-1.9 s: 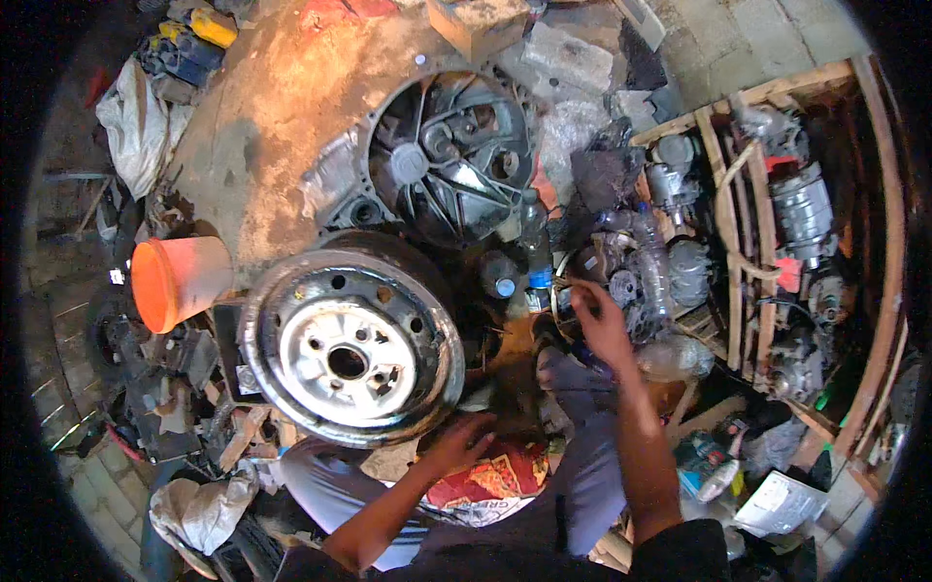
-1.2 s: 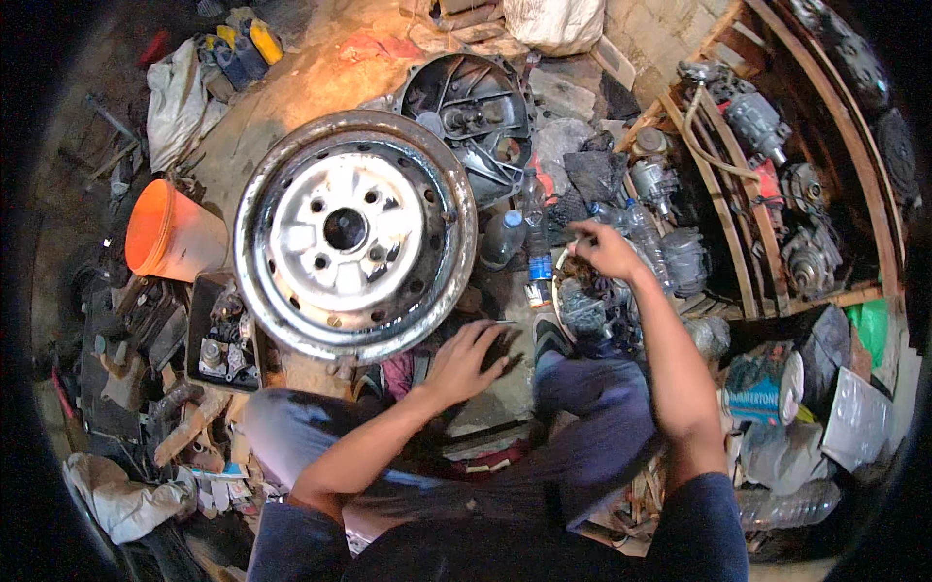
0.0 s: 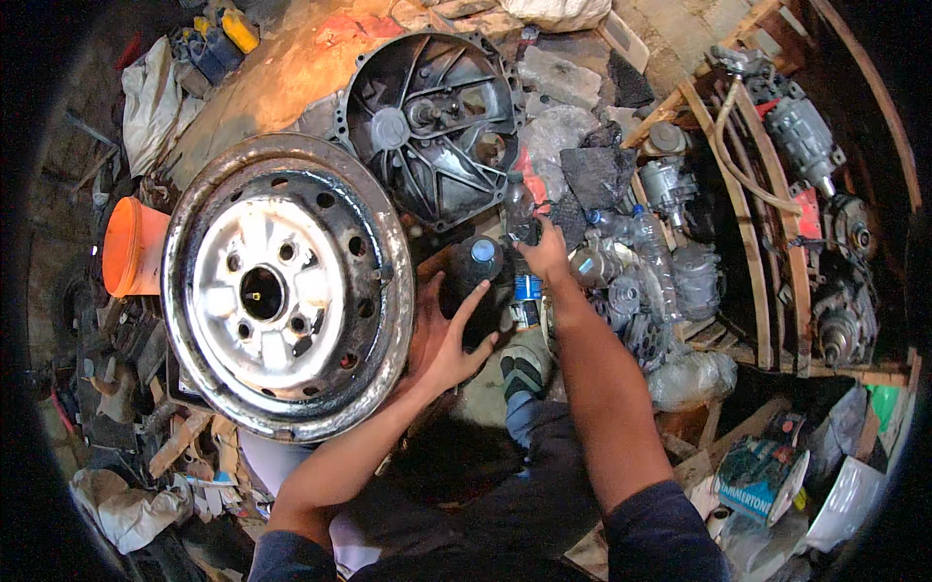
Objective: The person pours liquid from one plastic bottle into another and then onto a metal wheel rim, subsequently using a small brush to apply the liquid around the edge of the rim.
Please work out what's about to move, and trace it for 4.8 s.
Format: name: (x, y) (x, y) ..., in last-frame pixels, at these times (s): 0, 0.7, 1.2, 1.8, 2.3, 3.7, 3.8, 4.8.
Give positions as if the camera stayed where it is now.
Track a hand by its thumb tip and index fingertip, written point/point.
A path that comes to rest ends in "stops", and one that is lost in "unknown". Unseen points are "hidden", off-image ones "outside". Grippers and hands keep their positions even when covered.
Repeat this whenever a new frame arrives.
small grimy plastic bottle: (521, 215) (551, 214) (544, 308) (489, 399) (477, 425) (433, 405) (433, 405) (430, 378)
dark gray bottle cap: hidden (583, 164) (647, 210) (588, 321) (513, 400) (455, 394) (455, 393) hidden
left hand: (500, 339)/(489, 282) (505, 336)/(497, 273) (493, 399)/(469, 329) (476, 429)/(454, 365) (494, 436)/(473, 381) (439, 433)/(429, 399) (439, 431)/(429, 397) (440, 404)/(418, 360)
right hand: (515, 247)/(540, 214) (539, 221)/(567, 200) (529, 332)/(560, 275) (545, 398)/(586, 315) (507, 420)/(521, 382) (458, 415)/(446, 391) (458, 413)/(445, 390) (518, 335)/(518, 309)

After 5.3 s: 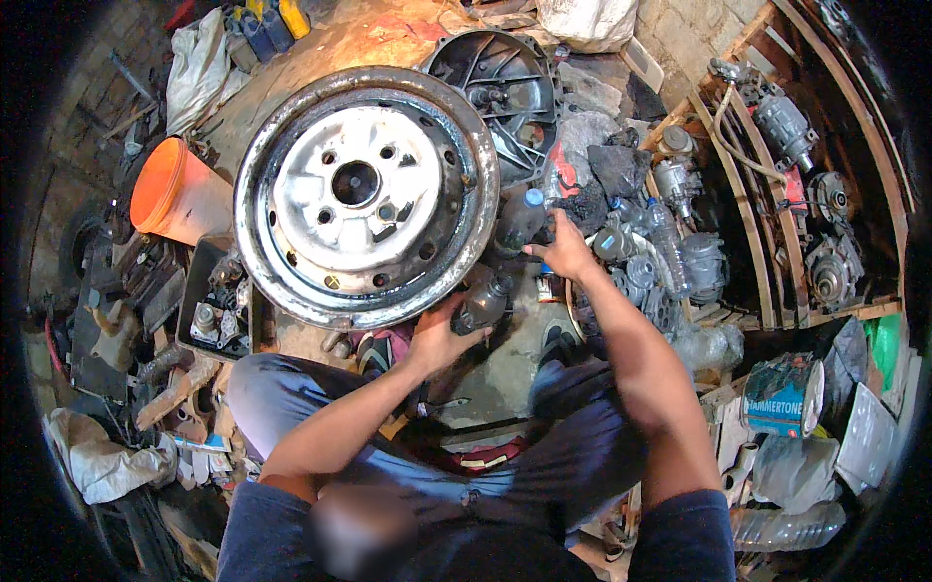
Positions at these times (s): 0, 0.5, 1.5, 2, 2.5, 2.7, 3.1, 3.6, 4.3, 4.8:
small grimy plastic bottle: (479, 306) (479, 298) (496, 306) (547, 262) (579, 293) (578, 292) (574, 305) (570, 309) (590, 311) (569, 307)
large clear labeled plastic bottle: (520, 224) (515, 220) (554, 206) (622, 207) (589, 243) (584, 239) (580, 263) (583, 280) (583, 266) (556, 261)
light blue bottle cap: (534, 196) (530, 200) (610, 162) (688, 134) (643, 155) (631, 144) (617, 166) (619, 185) (637, 171) (611, 197)
left hand: (487, 334)/(467, 294) (490, 323)/(464, 283) (504, 338)/(489, 293) (562, 316)/(544, 260) (570, 330)/(589, 266) (571, 335)/(580, 272) (565, 348)/(571, 291) (558, 351)/(571, 294) (567, 363)/(576, 308) (555, 348)/(554, 303)
right hand: (525, 251)/(547, 214) (511, 235)/(540, 196) (563, 181)/(593, 165) (642, 143)/(647, 128) (604, 163)/(593, 140) (596, 160)/(592, 139) (595, 156)/(595, 139) (630, 162)/(584, 150) (659, 150)/(603, 159) (593, 198)/(599, 190)

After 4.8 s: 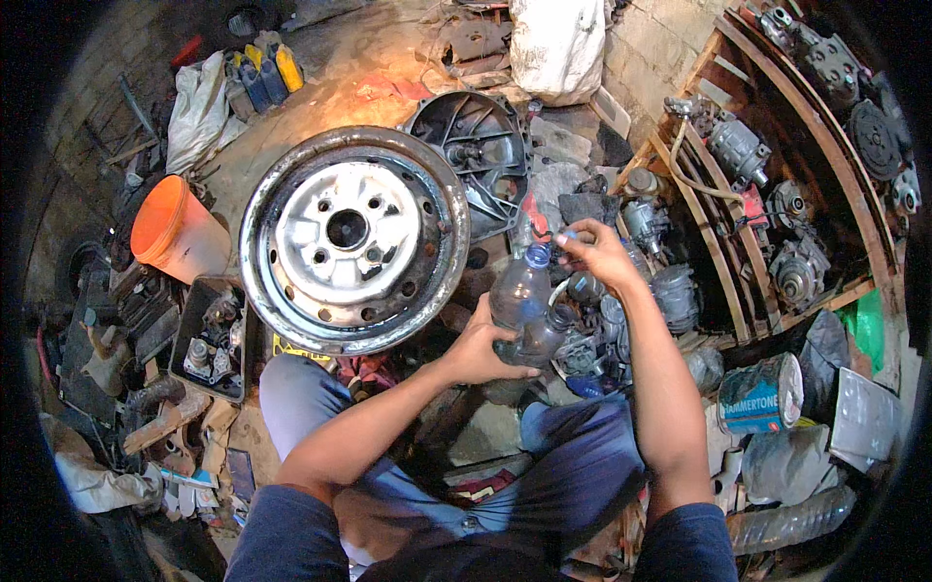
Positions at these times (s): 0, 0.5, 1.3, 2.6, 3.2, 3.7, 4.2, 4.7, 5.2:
small grimy plastic bottle: (540, 339) (513, 342) (506, 344) (513, 303) (497, 281) (491, 272) (460, 265) (453, 276) (453, 274)
large clear labeled plastic bottle: (520, 291) (497, 291) (492, 292) (565, 224) (620, 221) (633, 218) (621, 232) (613, 224) (613, 222)
light blue bottle cap: (569, 234) (547, 285) (528, 297) hidden hidden hidden hidden hidden hidden
left hand: (529, 377)/(527, 337) (509, 368)/(504, 331) (504, 372)/(503, 331) (515, 335)/(524, 290) (520, 317)/(501, 253) (500, 328)/(471, 253) (473, 320)/(444, 242) stops
right hand: (557, 239)/(564, 232) (540, 292)/(539, 279) (534, 301)/(526, 280) (551, 269)/(561, 201) (598, 216)/(653, 167) (596, 234)/(678, 165) (586, 277)/(636, 160) (593, 267)/(588, 154) (599, 261)/(576, 163)

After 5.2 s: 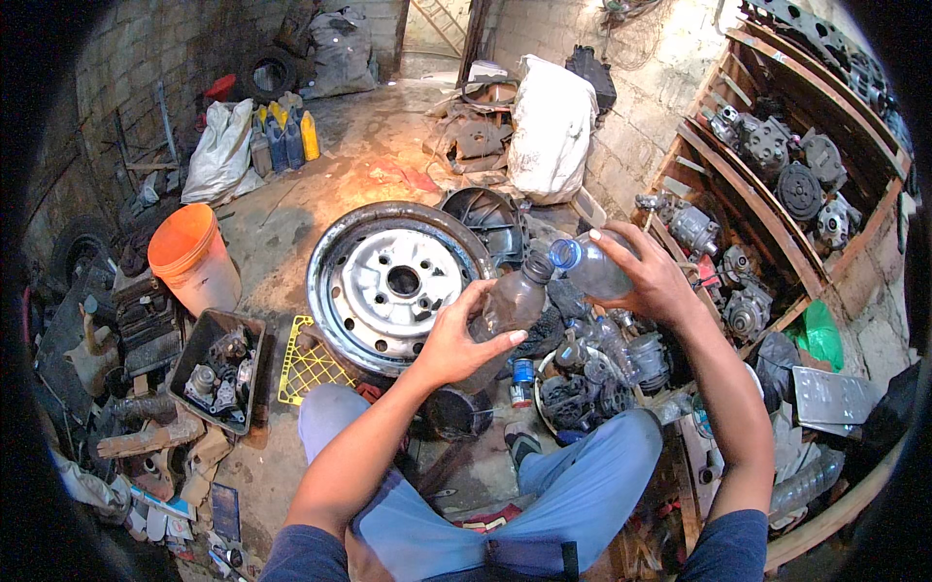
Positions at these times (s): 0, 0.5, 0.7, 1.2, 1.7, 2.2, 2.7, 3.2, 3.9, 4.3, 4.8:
large clear labeled plastic bottle: (609, 271) (619, 269) (623, 269) (622, 265) (627, 259) (635, 255) stops
right hand: (598, 300)/(591, 235) (608, 298)/(591, 238) (610, 299)/(591, 240) (613, 297)/(588, 238) (619, 294)/(591, 238) (624, 292)/(591, 241) (627, 286)/(590, 242) stops

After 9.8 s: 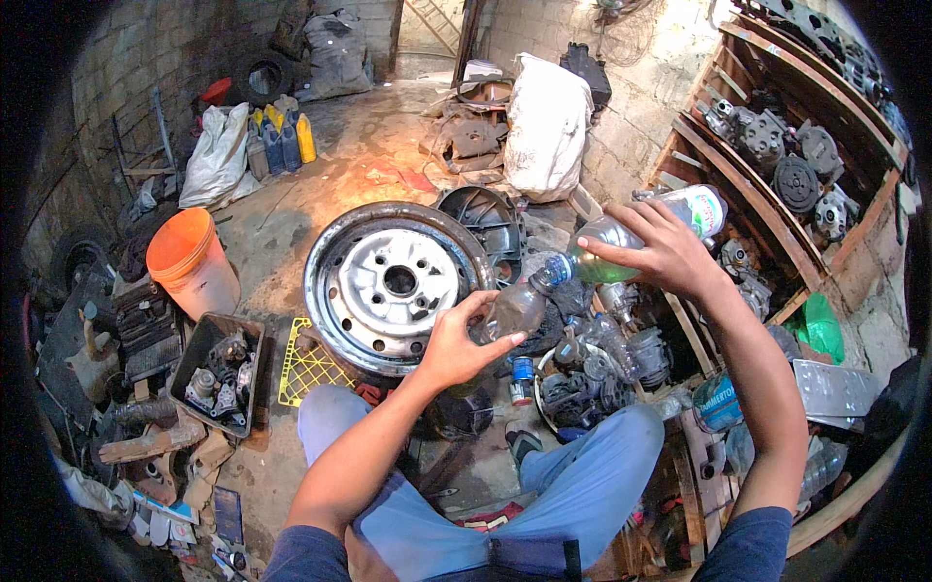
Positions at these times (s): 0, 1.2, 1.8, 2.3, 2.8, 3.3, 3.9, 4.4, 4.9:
large clear labeled plastic bottle: (635, 237) (640, 233) (638, 229) (639, 223) (638, 219) (643, 208) (640, 196) (639, 191) (636, 172)
right hand: (625, 268)/(580, 246) (631, 276)/(582, 248) (630, 268)/(577, 247) (634, 273)/(575, 245) (633, 266)/(574, 245) (630, 251)/(577, 237) (624, 238)/(572, 232) (621, 233)/(568, 231) (627, 214)/(561, 225)

